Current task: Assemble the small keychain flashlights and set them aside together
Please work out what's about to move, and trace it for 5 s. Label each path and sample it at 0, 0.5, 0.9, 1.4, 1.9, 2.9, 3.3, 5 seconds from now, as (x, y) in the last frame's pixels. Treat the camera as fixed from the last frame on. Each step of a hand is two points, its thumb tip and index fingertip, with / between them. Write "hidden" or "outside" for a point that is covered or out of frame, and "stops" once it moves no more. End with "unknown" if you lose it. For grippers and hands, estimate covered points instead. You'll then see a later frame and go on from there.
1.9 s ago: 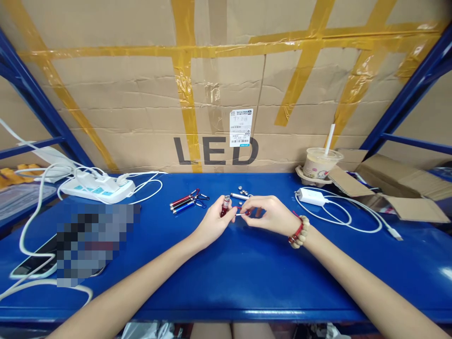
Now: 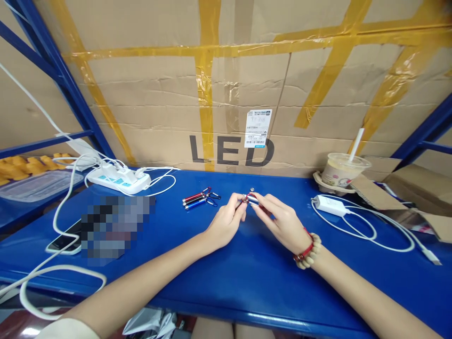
red keychain flashlight: (241, 202) (242, 215) (252, 215) (249, 212) (249, 215) (252, 215) (252, 214) hidden
end cap with red carabiner: (251, 199) (252, 213) (263, 217) (265, 213) (265, 214) (267, 215) (266, 214) hidden
left hand: (246, 204)/(249, 205) (252, 217)/(250, 208) (252, 208)/(246, 204) (236, 193)/(237, 200) (235, 194)/(239, 202) (235, 194)/(240, 202) (235, 194)/(240, 201) (232, 199)/(234, 197)
right hand: (256, 209)/(249, 193) (252, 209)/(241, 206) (247, 215)/(244, 220) (248, 213)/(246, 218) (248, 213)/(248, 220) (247, 216)/(249, 221) (248, 214)/(248, 218) (228, 222)/(224, 226)

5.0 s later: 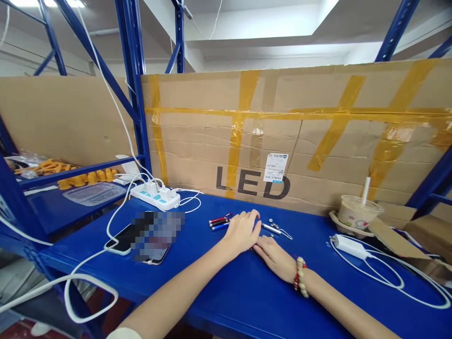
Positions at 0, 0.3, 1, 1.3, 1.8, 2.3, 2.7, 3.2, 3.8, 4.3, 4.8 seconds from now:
silver keychain flashlight: (270, 228) (270, 228) (271, 228) (271, 227) (265, 231) (260, 230) (276, 258) (275, 253) (263, 229) stops
left hand: (259, 223)/(260, 222) (252, 209)/(255, 209) (250, 207)/(250, 207) (255, 216)/(257, 217) (264, 233)/(266, 230) (263, 228)/(265, 227) (273, 241)/(266, 244) (283, 256)/(281, 255) (265, 231)/(267, 228) stops

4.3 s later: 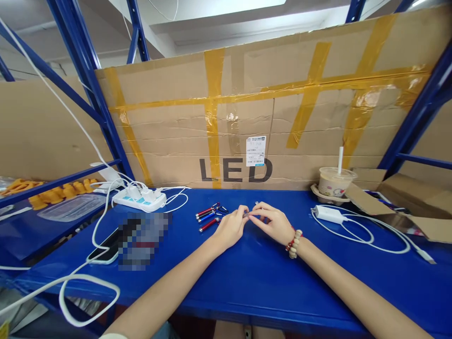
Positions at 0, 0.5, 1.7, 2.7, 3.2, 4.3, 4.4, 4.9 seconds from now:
right hand: (251, 217)/(248, 217) (252, 219)/(252, 214) (253, 229)/(250, 224) (252, 217)/(250, 218) (251, 220)/(249, 218) (257, 219)/(254, 218) (254, 225)/(251, 222) (255, 217)/(252, 218)

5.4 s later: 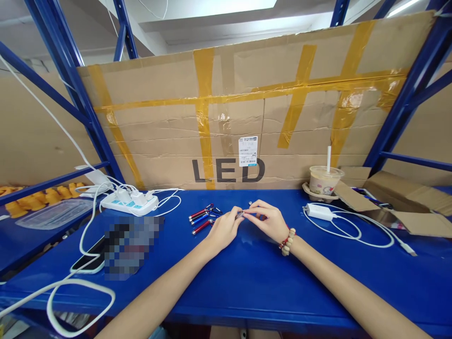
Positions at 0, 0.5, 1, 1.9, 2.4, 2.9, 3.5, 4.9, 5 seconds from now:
right hand: (246, 215)/(243, 213) (244, 218)/(242, 219) (255, 205)/(253, 206) (251, 217)/(250, 209) (252, 217)/(251, 217) (250, 219)/(252, 219) (249, 222)/(249, 221) (246, 216)/(245, 217) (245, 218)/(244, 218)

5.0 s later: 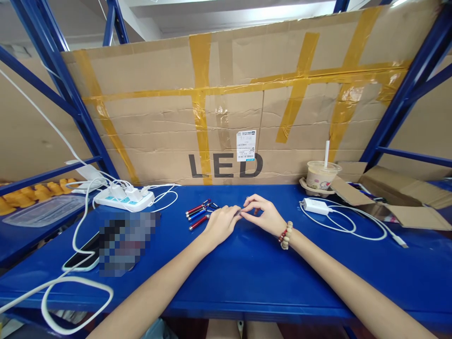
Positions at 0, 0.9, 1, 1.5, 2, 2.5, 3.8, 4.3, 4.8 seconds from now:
silver keychain flashlight: (237, 213) (239, 211) (239, 211) (238, 209) (237, 209) (233, 208) (236, 208) (238, 210) (230, 202)
left hand: (240, 214)/(240, 212) (241, 214)/(238, 211) (241, 214)/(239, 212) (240, 213)/(238, 210) (239, 211)/(237, 209) (235, 208)/(234, 207) (238, 211)/(237, 211) (241, 214)/(238, 212) (233, 206)/(234, 202)
right hand: (243, 213)/(242, 213) (249, 210)/(246, 206) (249, 210)/(245, 206) (245, 215)/(242, 211) (246, 216)/(246, 217) (237, 222)/(236, 215) (244, 208)/(239, 206) (253, 207)/(251, 204) (254, 210)/(255, 211)

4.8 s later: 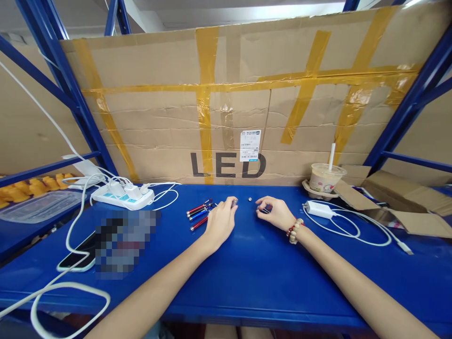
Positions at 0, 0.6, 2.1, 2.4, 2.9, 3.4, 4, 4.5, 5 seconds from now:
silver keychain flashlight: (234, 203) (234, 199) (244, 215) (244, 218) (244, 217) (245, 218) (243, 212) (242, 217) (244, 221)
end cap with silver carabiner: (264, 208) (264, 204) (252, 214) (252, 218) (252, 217) (254, 217) (250, 210) (249, 217) (251, 221)
left hand: (237, 207)/(238, 204) (233, 200)/(238, 200) (246, 215)/(251, 218) (247, 218)/(248, 222) (245, 218)/(242, 223) (249, 219)/(248, 222) (245, 212)/(250, 213) (246, 217)/(248, 223) (246, 222)/(245, 226)
right hand: (257, 212)/(259, 213) (258, 206)/(258, 205) (250, 215)/(249, 214) (251, 218)/(252, 220) (249, 218)/(253, 220) (250, 219)/(257, 221) (251, 212)/(250, 209) (250, 217)/(249, 216) (249, 221)/(252, 225)

